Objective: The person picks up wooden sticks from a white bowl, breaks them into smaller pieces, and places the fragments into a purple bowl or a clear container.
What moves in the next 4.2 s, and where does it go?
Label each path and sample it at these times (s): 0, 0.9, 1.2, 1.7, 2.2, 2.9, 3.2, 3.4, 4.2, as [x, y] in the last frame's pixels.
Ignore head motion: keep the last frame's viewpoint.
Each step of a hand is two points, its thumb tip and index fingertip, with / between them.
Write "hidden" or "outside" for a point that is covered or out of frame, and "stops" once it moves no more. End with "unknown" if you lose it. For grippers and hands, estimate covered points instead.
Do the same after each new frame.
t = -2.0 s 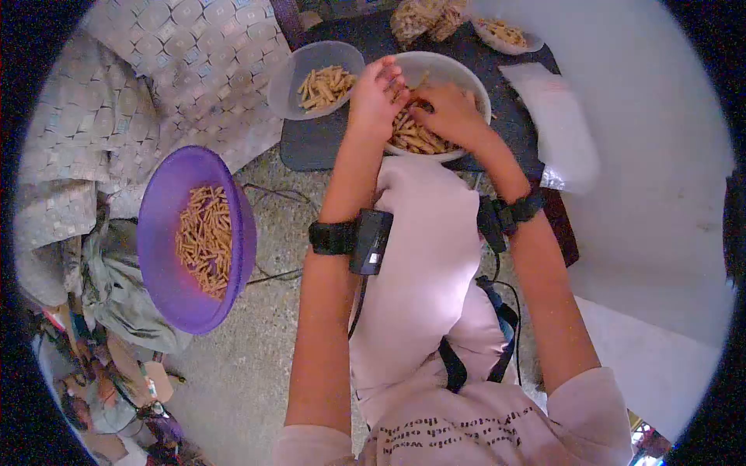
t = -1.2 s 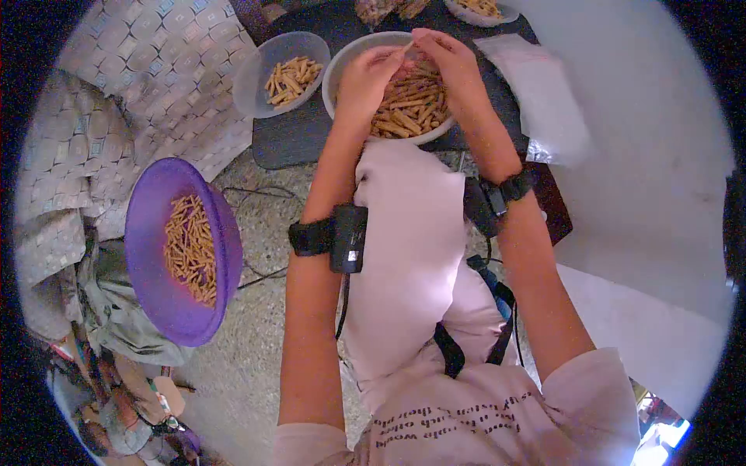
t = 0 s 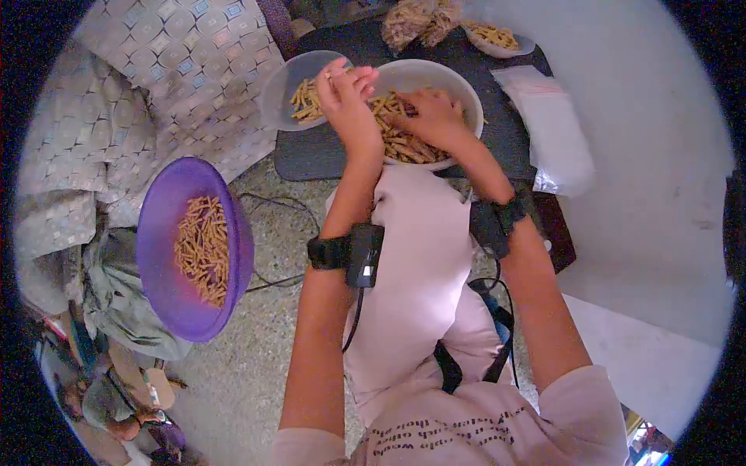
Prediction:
short tan wooden stick: hidden hidden hidden hidden hidden [401, 78] [340, 66] hidden hidden
left hand: [335, 70]/[343, 62] [420, 83]/[418, 63] [419, 79]/[417, 74] [367, 65]/[371, 58] [348, 68]/[332, 60] [394, 70]/[401, 73] [352, 65]/[331, 55] [340, 71]/[308, 64] [410, 70]/[408, 60]
right hand: [388, 120]/[400, 97] [428, 73]/[424, 75] [428, 73]/[421, 84] [397, 125]/[398, 104] [395, 100]/[404, 94] [407, 85]/[403, 85] [393, 116]/[395, 93] [387, 125]/[383, 99] [409, 81]/[412, 52]

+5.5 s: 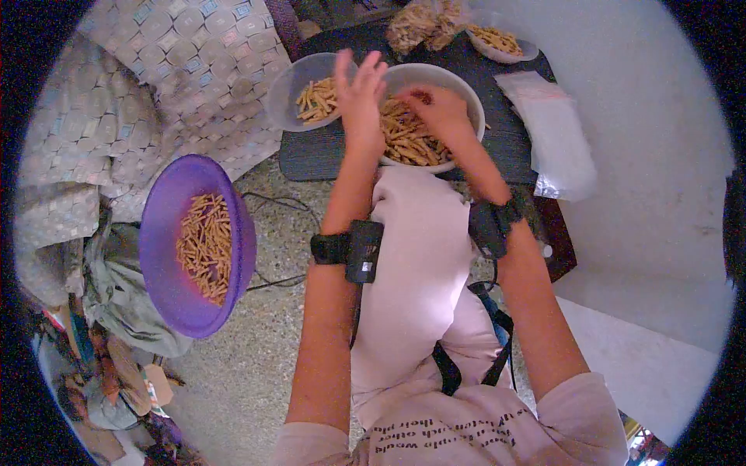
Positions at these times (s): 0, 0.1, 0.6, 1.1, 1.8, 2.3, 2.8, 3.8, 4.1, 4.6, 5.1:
short tan wooden stick: hidden hidden hidden [388, 50] [392, 59] [425, 73] [421, 73] hidden hidden hidden hidden
left hand: [376, 69]/[352, 52] [399, 72]/[385, 51] [390, 68]/[396, 67] [383, 70]/[376, 53] [403, 75]/[405, 76] [417, 83]/[418, 78] [414, 80]/[411, 79] [400, 72]/[400, 58] [423, 82]/[421, 71] [390, 79]/[389, 71] [345, 81]/[333, 71]
right hand: [403, 104]/[405, 94] [414, 81]/[415, 74] [418, 85]/[414, 80] [395, 121]/[395, 101] [411, 95]/[409, 82] [438, 75]/[431, 68] [426, 82]/[426, 72] [400, 105]/[403, 101] [431, 75]/[425, 75] [415, 72]/[416, 72] [392, 122]/[391, 105]

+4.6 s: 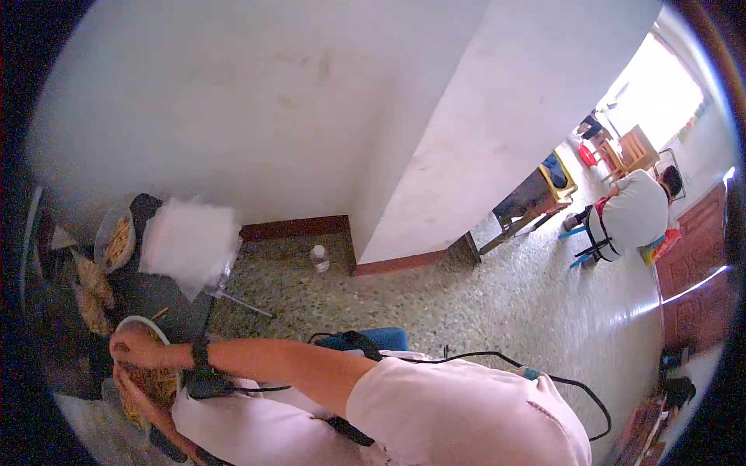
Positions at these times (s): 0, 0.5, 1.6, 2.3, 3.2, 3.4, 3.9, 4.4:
short tan wooden stick: hidden hidden hidden [118, 356] [105, 389] [114, 408] hidden hidden
left hand: [119, 369]/[116, 361] [116, 403]/[109, 406] [118, 368]/[115, 361] [117, 363]/[123, 360] [106, 396]/[104, 389] [106, 404]/[102, 402] [117, 362]/[112, 354] [116, 365]/[113, 357]
right hand: [114, 356]/[116, 351] [149, 384]/[139, 374] [148, 381]/[137, 370] [113, 350]/[113, 342] [132, 377]/[129, 368] [150, 395]/[143, 382] [121, 355]/[118, 350] [112, 350]/[110, 345]

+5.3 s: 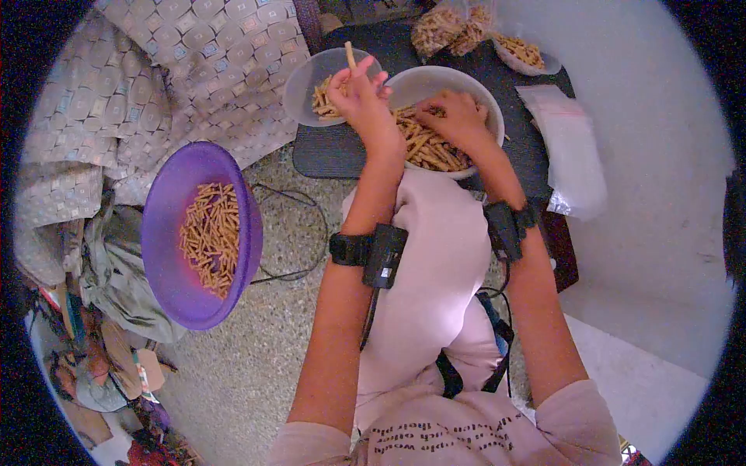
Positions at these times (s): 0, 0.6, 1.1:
short tan wooden stick: hidden [444, 82] [381, 59]
left hand: [362, 69]/[347, 69] [448, 89]/[447, 82] [385, 66]/[378, 56]
right hand: [417, 119]/[425, 109] [456, 75]/[455, 69] [425, 100]/[430, 90]

